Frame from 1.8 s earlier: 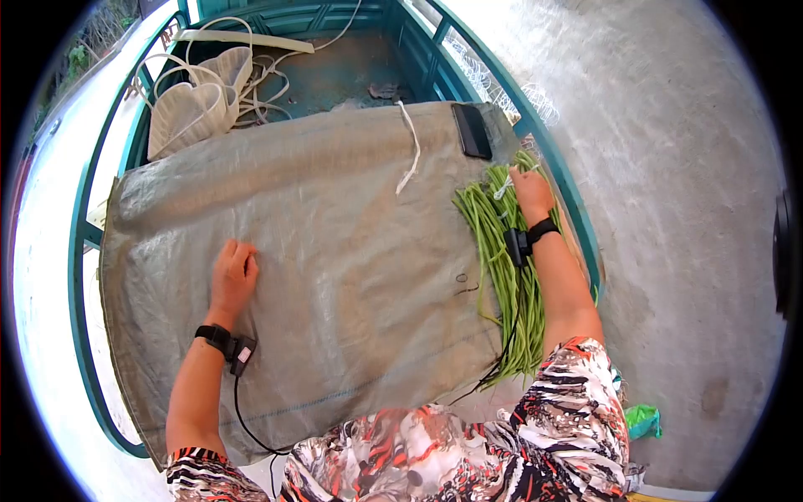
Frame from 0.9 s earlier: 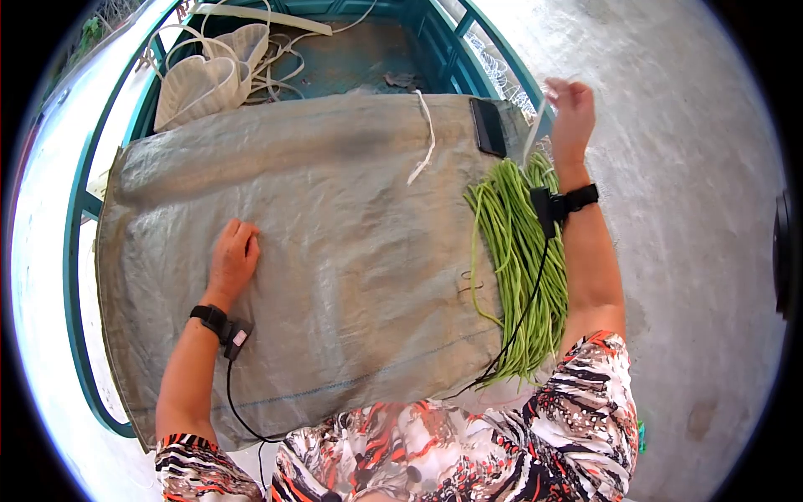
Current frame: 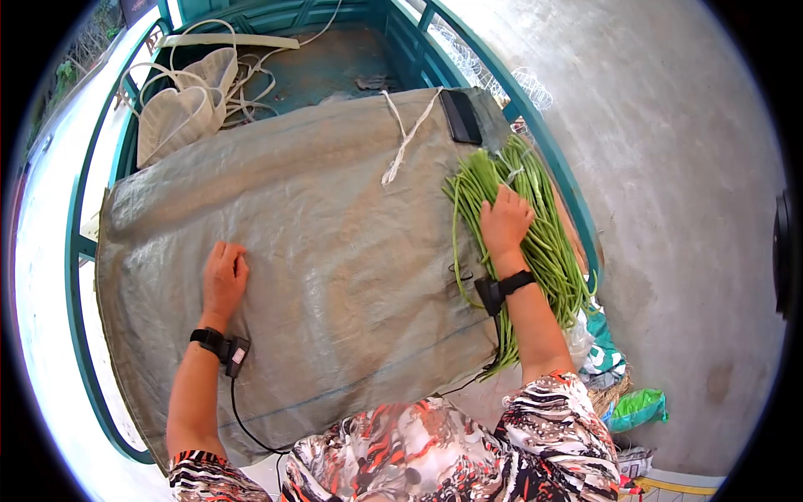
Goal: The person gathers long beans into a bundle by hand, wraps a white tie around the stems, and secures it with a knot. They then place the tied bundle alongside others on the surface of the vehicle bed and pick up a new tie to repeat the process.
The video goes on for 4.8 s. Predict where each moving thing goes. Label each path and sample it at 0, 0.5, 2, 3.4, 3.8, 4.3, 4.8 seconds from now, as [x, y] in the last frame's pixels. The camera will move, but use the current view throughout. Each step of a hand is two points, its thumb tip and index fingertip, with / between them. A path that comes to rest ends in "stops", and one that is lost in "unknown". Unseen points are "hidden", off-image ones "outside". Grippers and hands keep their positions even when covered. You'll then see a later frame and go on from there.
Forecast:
white plastic tie: [512, 174] [512, 174] [509, 189] [514, 169] [503, 148] [495, 117] [432, 139]
right hand: [485, 204]/[503, 186] [497, 191]/[510, 187] [502, 199]/[517, 186] [517, 149]/[516, 150] [510, 125]/[507, 132] [514, 74]/[511, 76] [399, 175]/[393, 172]

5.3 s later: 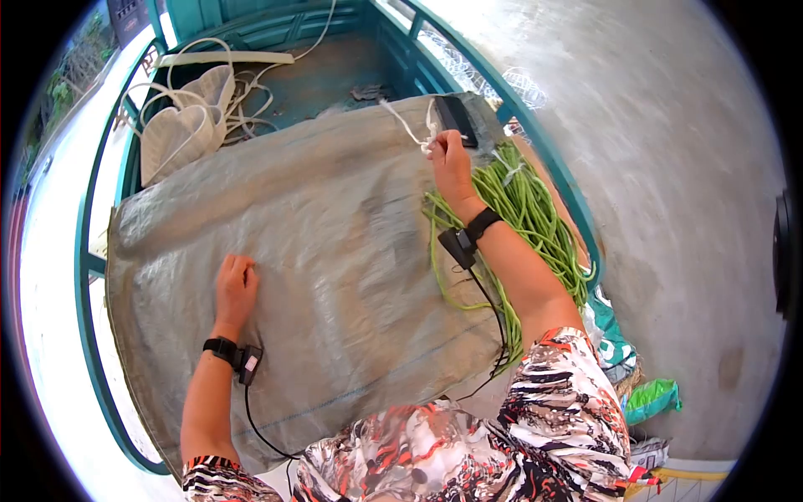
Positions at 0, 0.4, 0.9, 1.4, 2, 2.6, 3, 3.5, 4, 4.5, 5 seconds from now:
white plastic tie: [409, 129] [490, 139] [569, 216] [584, 220] stops
white plastic tie: [430, 122] [489, 150] [564, 220] [579, 231] [579, 231] [579, 231] [579, 231] [579, 231] hidden hidden hidden
white plastic tie: [433, 136] [487, 153] [564, 212] [579, 218] [579, 218] [579, 218] [579, 218] [579, 218] hidden hidden hidden
white plastic tie: [512, 173] [512, 173] [512, 173] [516, 172] [508, 171] [529, 150] [585, 141] [652, 178] [557, 216] [566, 234] [566, 234]
right hand: [434, 144]/[436, 142] [543, 141]/[544, 137] [611, 235]/[605, 241] [519, 182]/[523, 178] [522, 159]/[527, 159] [544, 134]/[542, 139] [625, 123]/[624, 126] [653, 178]/[650, 180] [538, 193]/[540, 183] [494, 194]/[502, 193] [508, 188]/[515, 183]

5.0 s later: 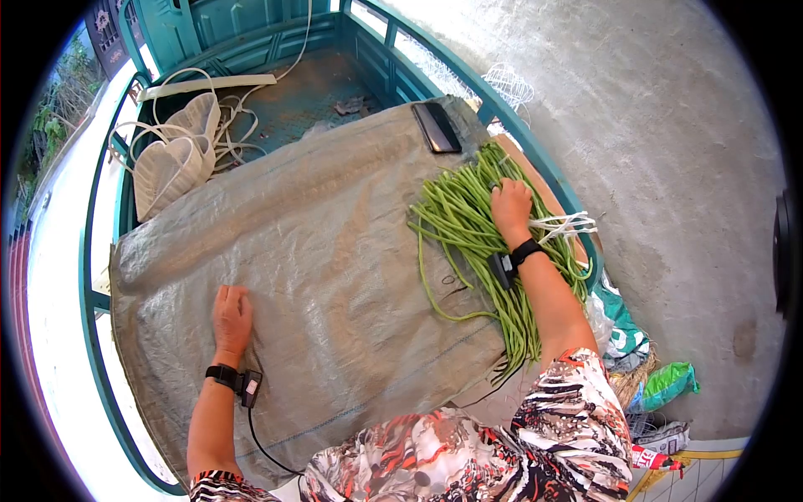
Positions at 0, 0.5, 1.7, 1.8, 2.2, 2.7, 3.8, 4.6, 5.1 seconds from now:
white plastic tie: hidden [502, 161] [501, 168] [503, 170] [515, 154] [588, 149] [561, 217] stops
right hand: [496, 190]/[502, 184] [506, 177]/[508, 179] [501, 170]/[502, 178] [505, 164]/[505, 168] [536, 128]/[534, 133] [638, 125]/[633, 127] [508, 181]/[521, 169] [475, 213]/[487, 186] [480, 160]/[493, 170]

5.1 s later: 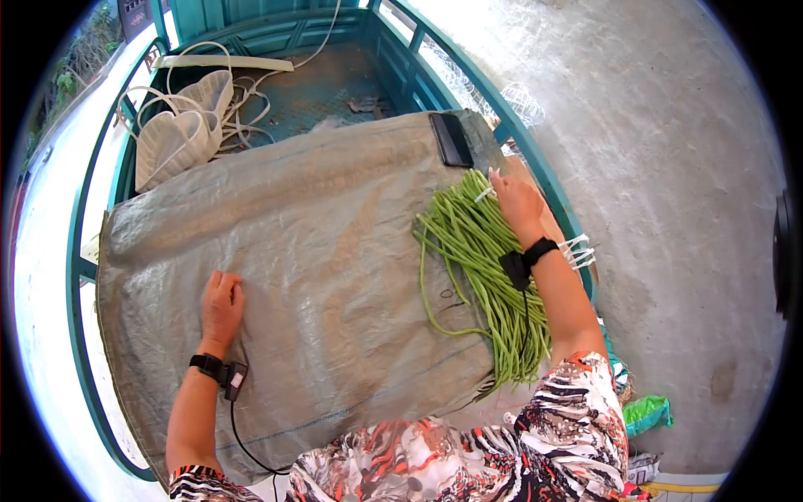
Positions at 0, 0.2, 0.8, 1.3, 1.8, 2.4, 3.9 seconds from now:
white plastic tie: [487, 190] [486, 188] [528, 157] [595, 219] [562, 228] stops
small bunch of long beans: hidden hidden hidden hidden hidden [414, 342] [311, 388]
left hand: [235, 287]/[237, 284] [234, 288]/[236, 284] [234, 288]/[235, 284] [236, 287]/[238, 283] [236, 288]/[237, 283] [266, 313]/[274, 312] [222, 310]/[232, 287]
right hand: [494, 179]/[504, 190] [494, 180]/[495, 187] [575, 140]/[567, 141] [628, 216]/[622, 217] [606, 260]/[605, 254] [407, 356]/[413, 349] [451, 270]/[449, 257]

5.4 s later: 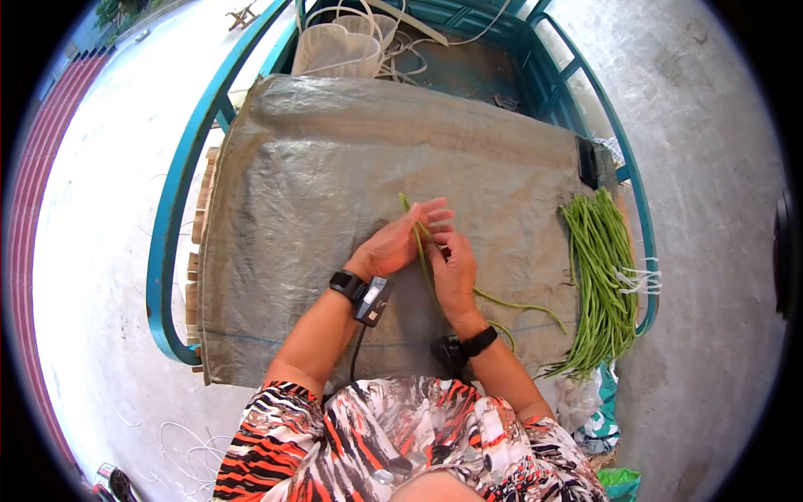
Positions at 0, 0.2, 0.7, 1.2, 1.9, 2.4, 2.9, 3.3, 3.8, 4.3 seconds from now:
small bunch of long beans: [458, 286] [458, 287] [454, 294] [452, 306] [454, 307] [448, 307] [445, 293] stops
left hand: [417, 202]/[444, 204] [418, 205]/[444, 208] [389, 194]/[405, 204] [400, 196]/[416, 208] [400, 197]/[415, 203] [407, 198]/[426, 196] [403, 196]/[425, 192] [404, 196]/[425, 191] [407, 198]/[425, 189] [403, 199]/[419, 205]
right hand: [429, 246]/[434, 240] [426, 247]/[431, 242] [424, 276]/[435, 275] [564, 314]/[568, 312] [582, 253]/[588, 250] [495, 245]/[499, 244] [427, 247]/[425, 249] [426, 246]/[424, 248] [430, 240]/[430, 237] [420, 249]/[425, 242]

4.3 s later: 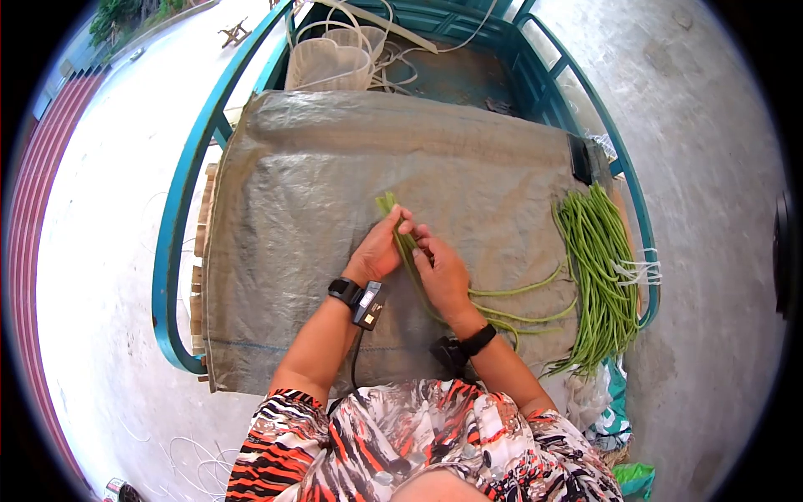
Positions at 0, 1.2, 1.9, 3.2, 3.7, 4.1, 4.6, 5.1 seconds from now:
small bunch of long beans: [442, 297] [459, 284] [454, 291] [437, 280] stops
left hand: [396, 206]/[413, 211] [370, 195]/[383, 211] [375, 197]/[394, 194] [385, 198]/[406, 194] [382, 195]/[400, 196] [382, 195]/[404, 198] [379, 196]/[405, 198] [380, 197]/[402, 204]
right hand: [416, 253]/[420, 246] [526, 340]/[535, 337] [564, 249]/[573, 248] [436, 255]/[436, 249] [445, 242]/[444, 235] [424, 238]/[422, 219] [419, 239]/[414, 219] [415, 242]/[409, 220]

